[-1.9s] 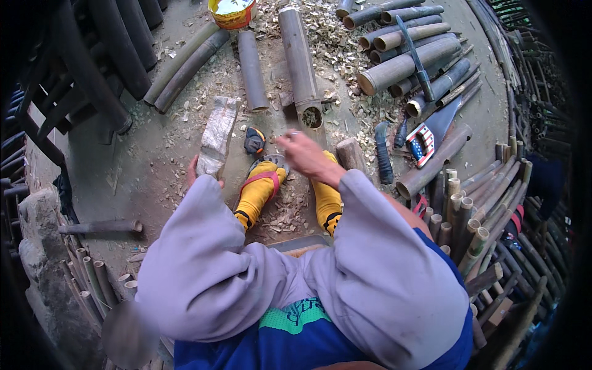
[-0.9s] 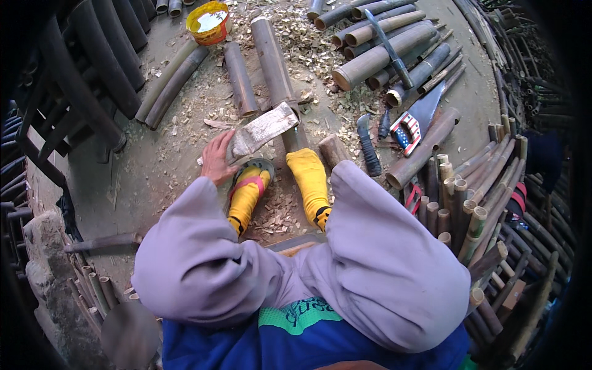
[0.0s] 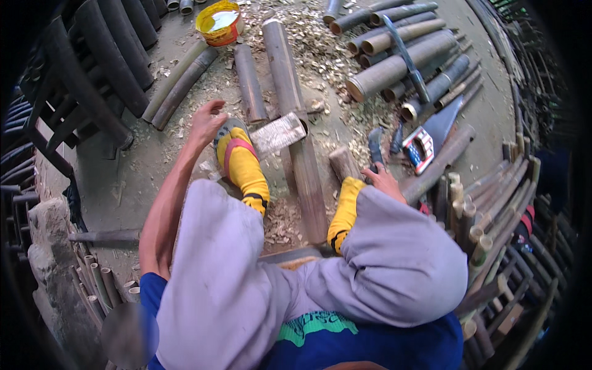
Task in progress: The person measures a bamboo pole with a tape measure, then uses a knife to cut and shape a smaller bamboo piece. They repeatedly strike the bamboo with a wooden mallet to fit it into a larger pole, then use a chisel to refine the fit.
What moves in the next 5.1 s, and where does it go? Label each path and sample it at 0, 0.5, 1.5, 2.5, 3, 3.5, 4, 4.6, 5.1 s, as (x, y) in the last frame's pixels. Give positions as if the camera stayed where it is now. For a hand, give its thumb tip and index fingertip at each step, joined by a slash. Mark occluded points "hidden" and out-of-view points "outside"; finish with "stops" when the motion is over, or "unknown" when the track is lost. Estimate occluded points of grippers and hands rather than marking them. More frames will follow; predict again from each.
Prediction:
short dark bamboo piece: (249, 83) (247, 85) (233, 114) (233, 114) (232, 115) (250, 115) (232, 118) stops
machete with blue-grey handle: (407, 59) (401, 51) (287, 110) (287, 113) (287, 100) (285, 114) (314, 91) (292, 121) (289, 116)
left hand: (228, 115)/(222, 102) (256, 98)/(245, 92) (202, 91)/(194, 87) (208, 106)/(197, 89) (211, 110)/(199, 89) (207, 97)/(193, 84) (193, 104)/(180, 95) (193, 108)/(181, 95) (196, 113)/(185, 93)
right hand: (372, 185)/(366, 170) (404, 88)/(410, 70) (324, 162)/(331, 139) (303, 162)/(315, 147) (299, 161)/(313, 147) (298, 166)/(311, 151) (298, 153)/(318, 129) (300, 161)/(311, 145) (304, 162)/(314, 149)

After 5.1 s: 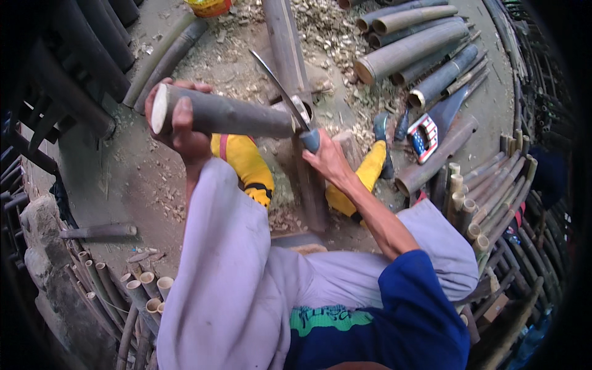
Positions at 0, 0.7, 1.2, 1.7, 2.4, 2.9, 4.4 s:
short dark bamboo piece: (225, 116) (209, 122) stops
machete with blue-grey handle: (288, 99) (284, 84) (283, 74) (300, 73) (287, 73) (280, 79) (282, 95)
left hand: (179, 107)/(164, 82) (154, 104)/(148, 96) (147, 123)/(143, 102) (154, 135)/(148, 105) (151, 122)/(144, 106) (157, 119)/(150, 101) (145, 122)/(149, 107)

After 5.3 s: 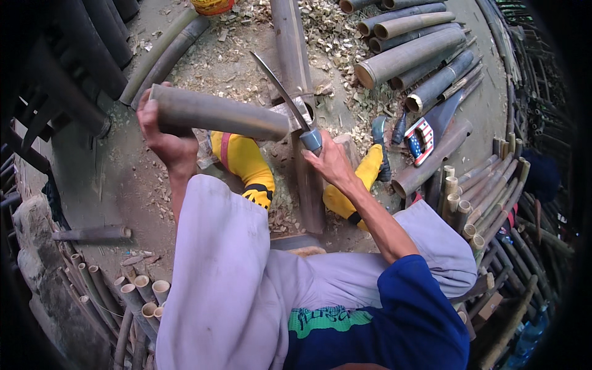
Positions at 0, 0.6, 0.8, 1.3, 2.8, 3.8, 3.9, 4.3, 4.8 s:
short dark bamboo piece: (219, 114) (217, 120) (213, 125) (214, 130) (211, 130) (213, 127) (215, 126) (212, 125) (204, 126)
machete with blue-grey handle: (289, 100) (283, 99) (325, 79) (343, 80) (293, 81) (303, 91) (308, 77) (293, 59) (385, 65)
left hand: (146, 110)/(150, 89) (151, 105)/(152, 96) (151, 115)/(147, 106) (151, 131)/(145, 109) (142, 124)/(139, 116) (146, 123)/(152, 119) (146, 123)/(153, 119) (145, 122)/(153, 119) (129, 123)/(141, 114)
right hand: (306, 153)/(317, 141) (297, 149)/(311, 136) (298, 156)/(316, 134) (297, 149)/(313, 133) (301, 156)/(316, 139) (302, 151)/(316, 143) (298, 141)/(317, 135) (269, 112)/(288, 107) (380, 98)/(393, 90)

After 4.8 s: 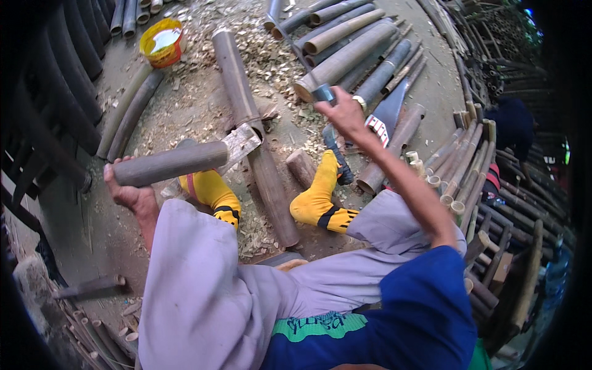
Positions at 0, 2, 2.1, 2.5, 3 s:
flat pale wooden block: (226, 155) (220, 156) (221, 159) (153, 156) (162, 157)
short dark bamboo piece: (171, 164) (292, 122) (297, 121) (278, 123) (244, 132)
machete with blue-grey handle: (313, 74) (357, 60) stops
left hand: (108, 167)/(117, 159) (227, 172)/(218, 135) (226, 175)/(217, 138) (187, 132)/(167, 114) (232, 94)/(225, 89)
right hand: (316, 104)/(329, 95) (286, 143)/(283, 127) (289, 139)/(286, 125) (283, 142)/(270, 133) (265, 174)/(274, 137)

